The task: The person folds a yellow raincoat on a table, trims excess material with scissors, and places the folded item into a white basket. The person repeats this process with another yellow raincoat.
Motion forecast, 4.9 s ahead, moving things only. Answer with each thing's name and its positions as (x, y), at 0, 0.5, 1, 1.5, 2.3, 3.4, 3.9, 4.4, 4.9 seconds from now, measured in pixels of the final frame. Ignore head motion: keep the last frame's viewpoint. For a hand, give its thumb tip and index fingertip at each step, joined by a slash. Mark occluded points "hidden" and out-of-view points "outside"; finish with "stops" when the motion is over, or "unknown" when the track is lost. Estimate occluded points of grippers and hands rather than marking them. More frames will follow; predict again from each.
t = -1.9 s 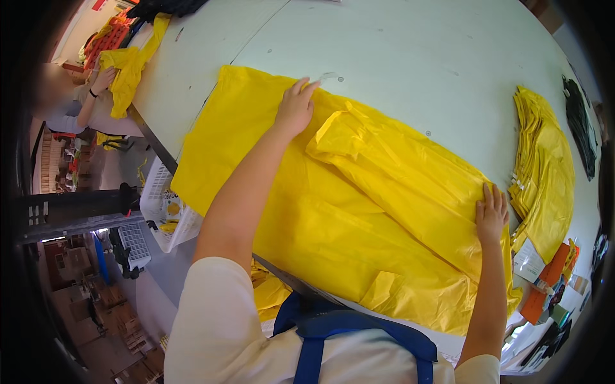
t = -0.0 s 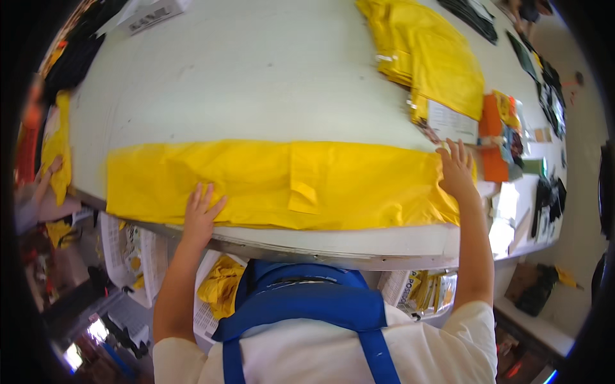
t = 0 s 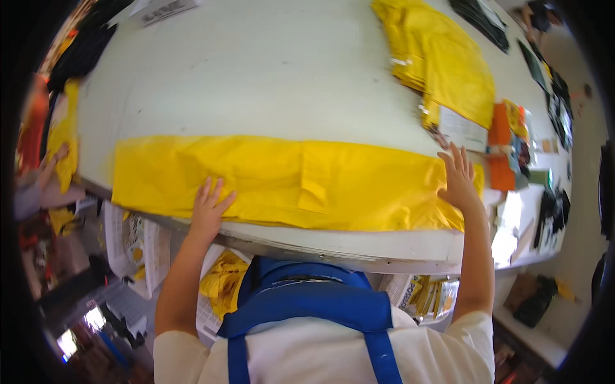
yellow raincoat: (293, 182) (248, 175) (227, 182) (385, 174) (363, 184) (358, 184) (362, 185) stops
small thread scissors: (440, 140) (440, 140) (440, 140) (440, 140) (440, 140) (452, 132) (432, 200) (451, 207) (428, 215)
left hand: (215, 207)/(234, 194) (170, 197)/(163, 196) (115, 173)/(107, 153) (413, 213)/(431, 205) (239, 213)/(255, 192) (396, 203)/(411, 184) (399, 195)/(407, 188) (407, 208)/(408, 200) (401, 209)/(407, 199)
right hand: (442, 183)/(442, 158) (313, 219)/(319, 184) (273, 226)/(278, 197) (262, 255)/(258, 237) (460, 199)/(462, 200) (447, 138)/(449, 134) (429, 201)/(431, 195) (440, 207)/(446, 204) (421, 214)/(424, 207)

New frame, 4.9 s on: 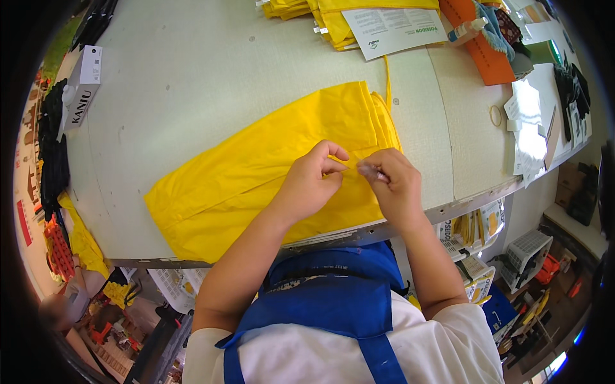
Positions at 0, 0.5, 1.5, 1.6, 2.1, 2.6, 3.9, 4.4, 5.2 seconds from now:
yellow raincoat: (271, 175) (270, 175) (278, 174) (278, 172) (284, 169) (286, 170) stops
small thread scissors: (373, 172) (387, 173) (385, 171) (390, 167) (414, 160) (420, 167) (414, 190) (422, 197) (412, 200)
left hand: (338, 176)/(342, 159) (347, 173)/(344, 159) (359, 174)/(361, 170) (357, 175)/(359, 170) (381, 180)/(376, 172) (380, 185)/(373, 178) (387, 200)/(380, 192) (384, 206)/(381, 199) (386, 207)/(378, 198)
right hand: (366, 172)/(365, 163) (386, 181)/(395, 167) (387, 179)/(391, 168) (392, 176)/(399, 164) (391, 169)/(392, 163) (419, 171)/(427, 157) (417, 201)/(429, 189) (418, 209)/(427, 192) (415, 210)/(427, 196)

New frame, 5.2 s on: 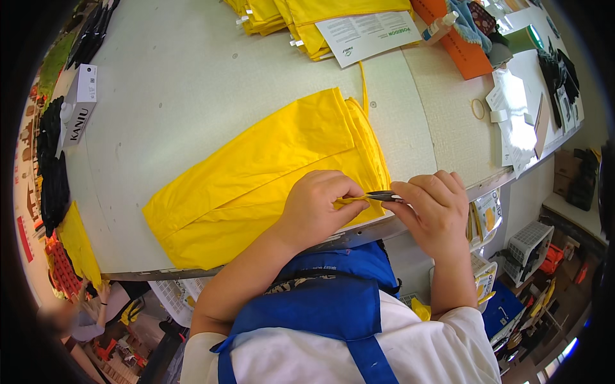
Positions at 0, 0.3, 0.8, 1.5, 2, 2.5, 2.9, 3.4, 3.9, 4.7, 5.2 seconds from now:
yellow raincoat: (269, 180) (269, 180) (269, 179) (268, 180) (269, 186) (265, 190) (255, 186) (239, 205) (242, 198) (310, 158) (307, 172)
small thread scissors: (387, 196) (404, 190) (391, 207) (390, 198) (408, 120) (415, 121) stops
left hand: (364, 205)/(356, 197) (364, 207)/(355, 199) (354, 213)/(357, 206) (359, 213)/(358, 201) (303, 153)/(301, 144) (277, 138)/(280, 140) (291, 210)/(290, 183) (205, 236)/(180, 224) (180, 236)/(179, 221) (277, 233)/(269, 210) (258, 225)/(255, 201)
right hand: (392, 206)/(401, 191) (395, 201)/(406, 184) (384, 221)/(393, 203) (371, 213)/(383, 199) (411, 127)/(424, 116) (366, 159)/(371, 154) (366, 130)/(376, 112) (336, 135)/(341, 104) (255, 184)/(266, 149) (252, 183)/(251, 160) (392, 109)/(383, 99)

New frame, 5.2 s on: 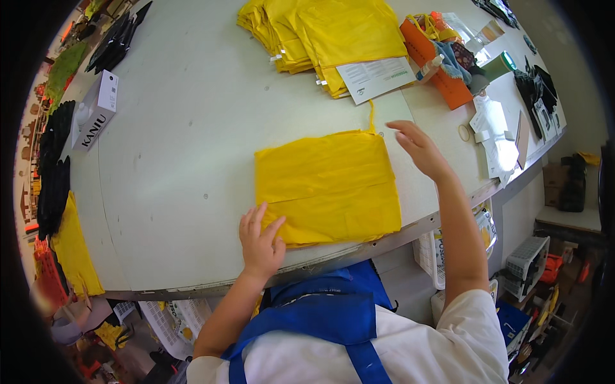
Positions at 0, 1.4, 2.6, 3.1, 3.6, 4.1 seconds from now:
yellow raincoat: (329, 189) (300, 208) (395, 181) (408, 159) (323, 158) (339, 162)
yellow pouch with paper leaflet: (354, 36) (354, 36) (344, 34) (294, 81) (247, 202) (270, 195)
left hand: (283, 239)/(283, 214) (299, 248)/(299, 230) (335, 86)/(325, 83) (264, 143)/(263, 144) (279, 252)/(251, 241) (287, 244)/(267, 234)
right hand: (397, 133)/(389, 127) (340, 207)/(334, 184) (393, 225)/(401, 193) (409, 207)/(414, 173) (332, 193)/(345, 162) (348, 200)/(353, 166)

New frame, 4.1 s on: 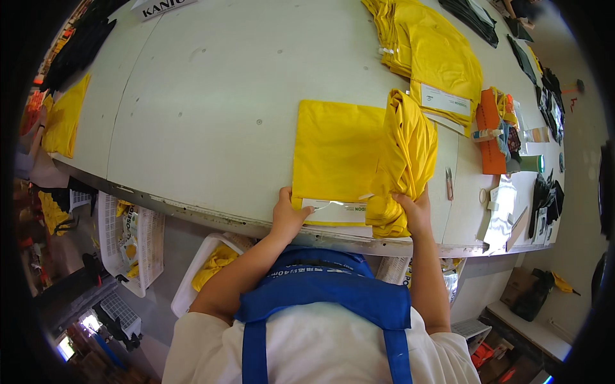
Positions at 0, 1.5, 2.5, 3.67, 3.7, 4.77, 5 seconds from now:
yellow raincoat: (404, 161) (384, 216) (369, 209) (349, 219) (343, 223) (300, 191) (307, 177)
yellow pouch with paper leaflet: (338, 154) (361, 150) (393, 138) (354, 153) (355, 155) (346, 176) (330, 219)
left hand: (309, 208)/(294, 189) (344, 220)/(358, 206) (337, 188)/(332, 150) (335, 207)/(339, 185) (333, 207)/(338, 185) (291, 157)/(287, 130) (299, 175)/(289, 165)
right hand: (397, 194)/(410, 171) (380, 237)/(402, 211) (380, 191)/(380, 177) (338, 181)/(350, 152) (331, 184)/(344, 153) (335, 154)/(345, 129) (352, 181)/(366, 167)

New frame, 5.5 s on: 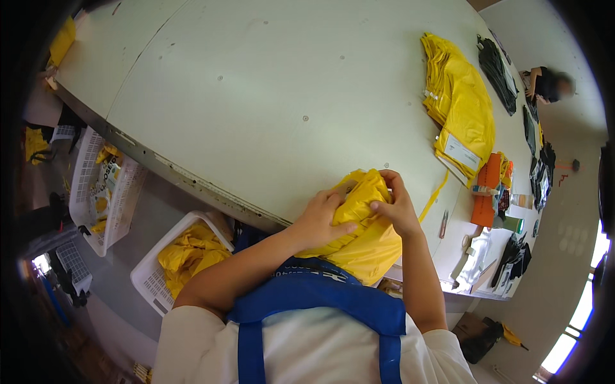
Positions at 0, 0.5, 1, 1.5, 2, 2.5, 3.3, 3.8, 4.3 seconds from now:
yellow raincoat: (354, 209) (346, 221) (345, 228) (346, 221) (340, 230) (334, 211) hidden hidden hidden
yellow pouch with paper leaflet: (370, 252) (375, 256) (375, 258) (373, 256) (370, 254) (378, 214) (376, 218) (373, 220) (370, 219)
left hand: (352, 223)/(343, 197) (339, 201)/(337, 200) (339, 213)/(339, 211) (345, 193)/(340, 187) (349, 193)/(349, 187) (312, 214)/(306, 212) (318, 216)/(314, 198) (320, 202)/(319, 193) (336, 208)/(335, 204)
right hand: (369, 203)/(377, 176) (376, 218)/(381, 187) (374, 212)/(376, 192) (380, 203)/(382, 187) (360, 185)/(377, 173) (327, 244)/(330, 221) (320, 214)/(326, 197) (327, 216)/(343, 184) (341, 228)/(348, 202)

